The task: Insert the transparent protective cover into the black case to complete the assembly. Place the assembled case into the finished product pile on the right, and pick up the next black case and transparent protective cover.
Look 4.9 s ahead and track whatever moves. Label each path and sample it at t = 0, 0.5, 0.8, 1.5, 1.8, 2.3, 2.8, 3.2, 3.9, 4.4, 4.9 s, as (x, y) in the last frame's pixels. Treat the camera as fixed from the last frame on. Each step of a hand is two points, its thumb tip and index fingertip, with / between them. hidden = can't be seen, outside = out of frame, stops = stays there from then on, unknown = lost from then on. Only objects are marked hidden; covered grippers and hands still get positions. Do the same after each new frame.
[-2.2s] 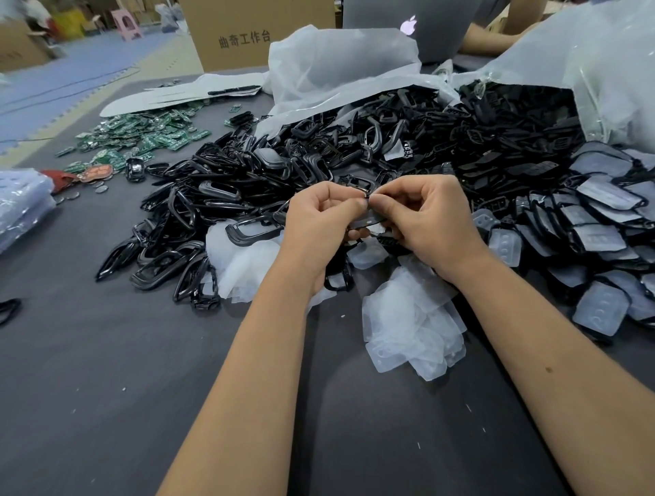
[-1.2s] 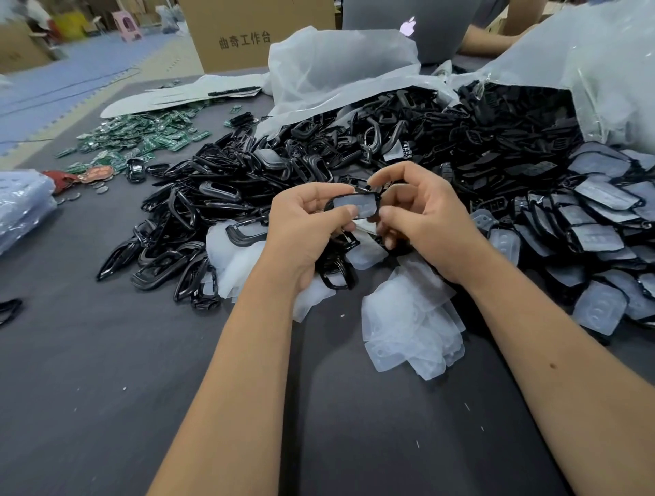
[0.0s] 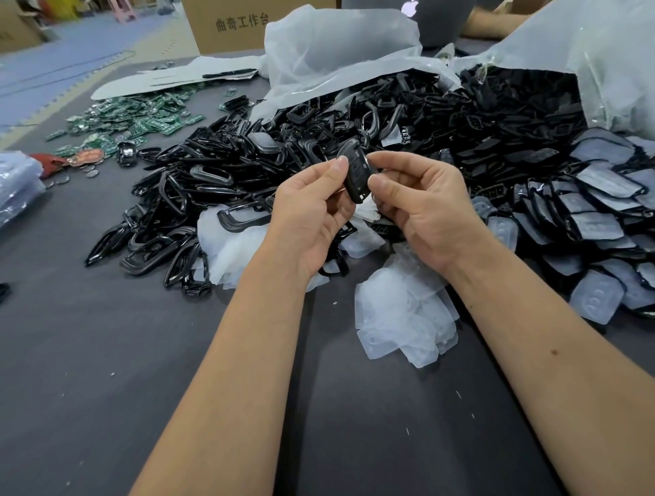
black key fob case: (355, 171) (357, 176) (363, 174) (611, 183) hidden hidden hidden hidden hidden hidden hidden
black key fob case: hidden hidden hidden hidden hidden hidden (335, 163) (356, 203) (345, 189) (355, 185) (350, 182)
left hand: (345, 167)/(355, 168) (347, 169)/(357, 169) (356, 171)/(355, 172) (571, 204)/(590, 205) (458, 191)/(469, 192) (352, 173)/(373, 159) (333, 180)/(333, 136) (334, 187)/(346, 184) (326, 191)/(335, 179) (335, 193)/(336, 187) (333, 193)/(331, 186)
right hand: (368, 186)/(368, 163) (375, 193)/(368, 160) (384, 189)/(386, 146) (637, 163)/(589, 166) (532, 150)/(494, 147) (475, 156)/(459, 145) (381, 164)/(397, 166) (374, 193)/(390, 192) (386, 199)/(384, 164) (392, 185)/(389, 175) (379, 209)/(415, 203)

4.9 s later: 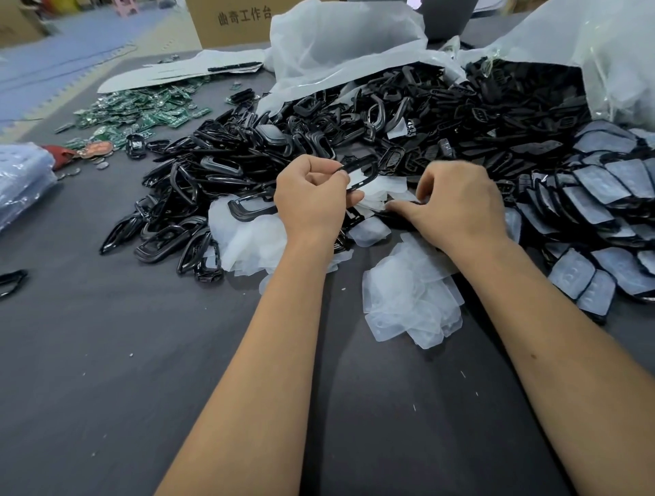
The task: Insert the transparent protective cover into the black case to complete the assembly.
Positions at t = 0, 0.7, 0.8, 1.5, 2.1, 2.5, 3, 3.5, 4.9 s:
black key fob case: (357, 173) (371, 169) (372, 172) (367, 180) (374, 181) (383, 183) (356, 155) (322, 157) (346, 173)
translucent silicone cover: hidden hidden hidden hidden hidden hidden (403, 247) (373, 186) (377, 165)
black button insert: hidden (418, 161) (414, 162) (368, 173) (374, 177) (383, 180) hidden hidden hidden
left hand: (340, 184)/(338, 177) (351, 182)/(356, 167) (350, 188)/(358, 169) (351, 195)/(364, 176) (366, 190)/(366, 178) (374, 189)/(369, 180) (347, 166)/(338, 160) (316, 163)/(307, 159) (342, 182)/(344, 162)
right hand: (385, 200)/(421, 194) (444, 129)/(417, 145) (431, 144)/(412, 145) (380, 178)/(380, 170) (383, 181)/(390, 168) (385, 184)/(397, 182) (394, 236)/(409, 237) (384, 180)/(368, 178) (383, 173)/(383, 162)

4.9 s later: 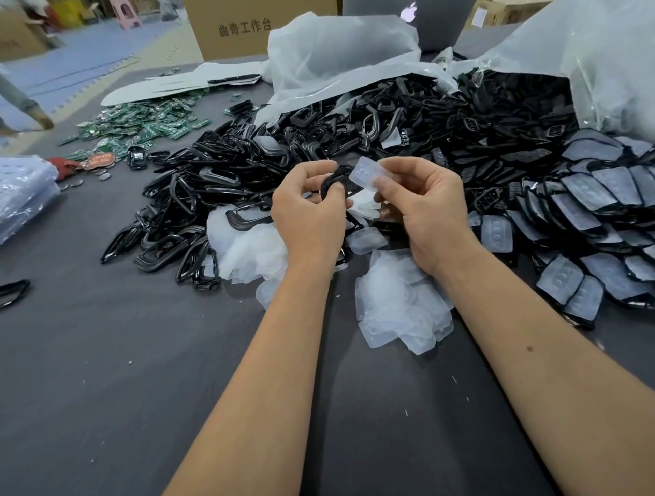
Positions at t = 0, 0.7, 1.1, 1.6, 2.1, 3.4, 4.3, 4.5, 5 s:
black key fob case: (340, 182) (359, 185) (365, 187) (366, 187) (364, 188) (366, 192) (353, 181) (350, 168) (357, 176)
translucent silicone cover: (369, 174) (362, 190) (365, 188) (368, 188) (367, 189) (367, 192) hidden hidden hidden
left hand: (336, 191)/(338, 172) (337, 197)/(362, 177) (339, 194)/(363, 178) (357, 189)/(361, 178) (356, 191)/(360, 178) (363, 194)/(361, 180) (342, 188)/(345, 176) (327, 154)/(346, 171) (348, 173)/(349, 177)
right hand: (375, 181)/(376, 171) (371, 178)/(379, 185) (380, 173)/(386, 183) (379, 173)/(386, 183) (377, 173)/(388, 186) (389, 180)/(383, 190) (354, 196)/(358, 175) (361, 183)/(362, 182) (375, 181)/(369, 167)

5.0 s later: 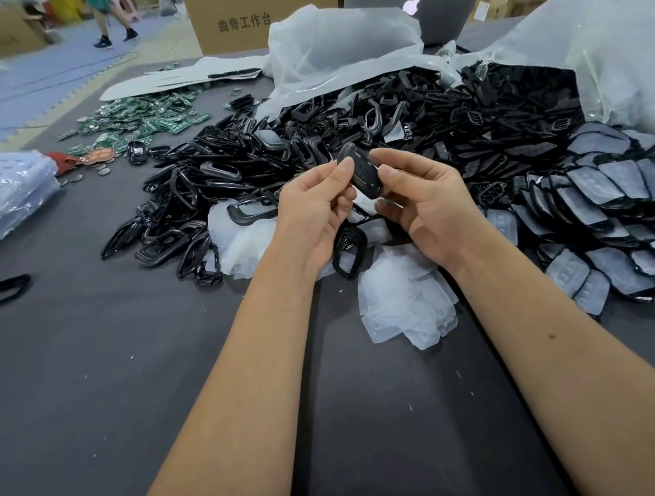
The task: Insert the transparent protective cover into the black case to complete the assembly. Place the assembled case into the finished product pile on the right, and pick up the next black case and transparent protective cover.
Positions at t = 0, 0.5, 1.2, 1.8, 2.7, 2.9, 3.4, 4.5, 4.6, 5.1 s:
black key fob case: (360, 170) (364, 167) (569, 145) hidden hidden hidden hidden hidden hidden hidden
black key fob case: hidden hidden hidden hidden hidden hidden (371, 127) (358, 187) stops
black button insert: hidden hidden hidden hidden hidden hidden (405, 162) (368, 189) stops
left hand: (351, 167)/(352, 171) (353, 165)/(354, 159) (537, 161)/(539, 159) (552, 147)/(521, 184) (306, 151)/(311, 145) (378, 142)/(349, 150) (359, 128)/(357, 151) (337, 192)/(361, 173) (333, 194)/(359, 172) (350, 193)/(358, 177)
right hand: (379, 175)/(372, 161) (383, 175)/(386, 161) (622, 141)/(565, 132) (634, 122)/(574, 131) (442, 126)/(433, 125) (433, 130)/(421, 134) (405, 170)/(401, 147) (375, 179)/(385, 178) (377, 176)/(386, 178) (371, 180)/(383, 185)

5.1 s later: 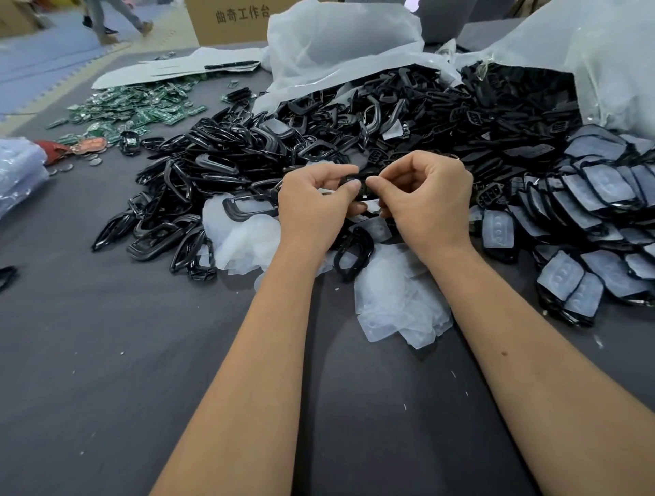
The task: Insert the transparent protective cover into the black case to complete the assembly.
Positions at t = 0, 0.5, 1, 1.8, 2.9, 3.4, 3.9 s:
black key fob case: (359, 187) (367, 182) (355, 178) (358, 132) (354, 171) (364, 176) (363, 172)
translucent silicone cover: hidden hidden hidden (363, 232) (402, 168) (397, 157) (396, 150)
left hand: (349, 190)/(357, 174) (362, 191)/(362, 178) (349, 183)/(351, 168) (350, 155)/(344, 139) (342, 182)/(346, 163) (351, 186)/(356, 168) (347, 187)/(353, 167)
right hand: (370, 178)/(382, 182) (373, 181)/(387, 185) (406, 274)/(414, 251) (366, 226)/(372, 202) (406, 173)/(428, 176) (403, 164)/(407, 135) (405, 160)/(406, 145)

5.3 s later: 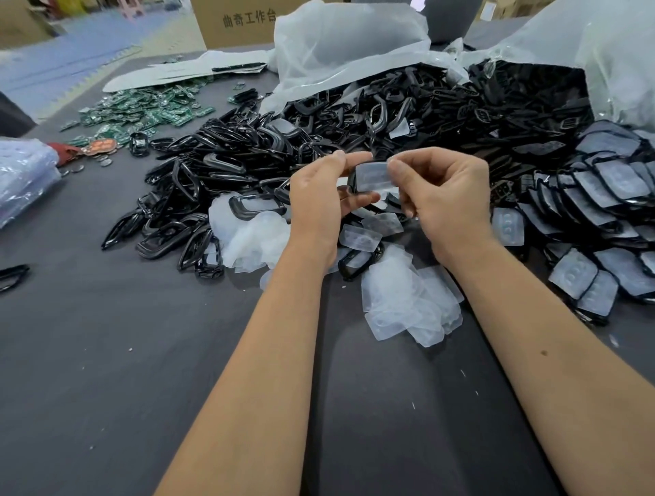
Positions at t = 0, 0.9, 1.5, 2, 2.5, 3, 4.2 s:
black key fob case: (368, 178) (376, 179) (377, 181) (371, 176) (379, 178) (376, 181) (365, 161)
left hand: (338, 158)/(370, 164) (367, 179)/(373, 164) (370, 179)/(375, 167) (362, 178)/(366, 165) (370, 179)/(372, 168) (368, 182)/(370, 169) (351, 164)/(358, 162)
right hand: (391, 165)/(392, 168) (391, 163)/(399, 172) (391, 164)/(400, 175) (418, 146)/(408, 167) (388, 172)/(390, 181) (394, 171)/(389, 181) (380, 178)/(373, 162)

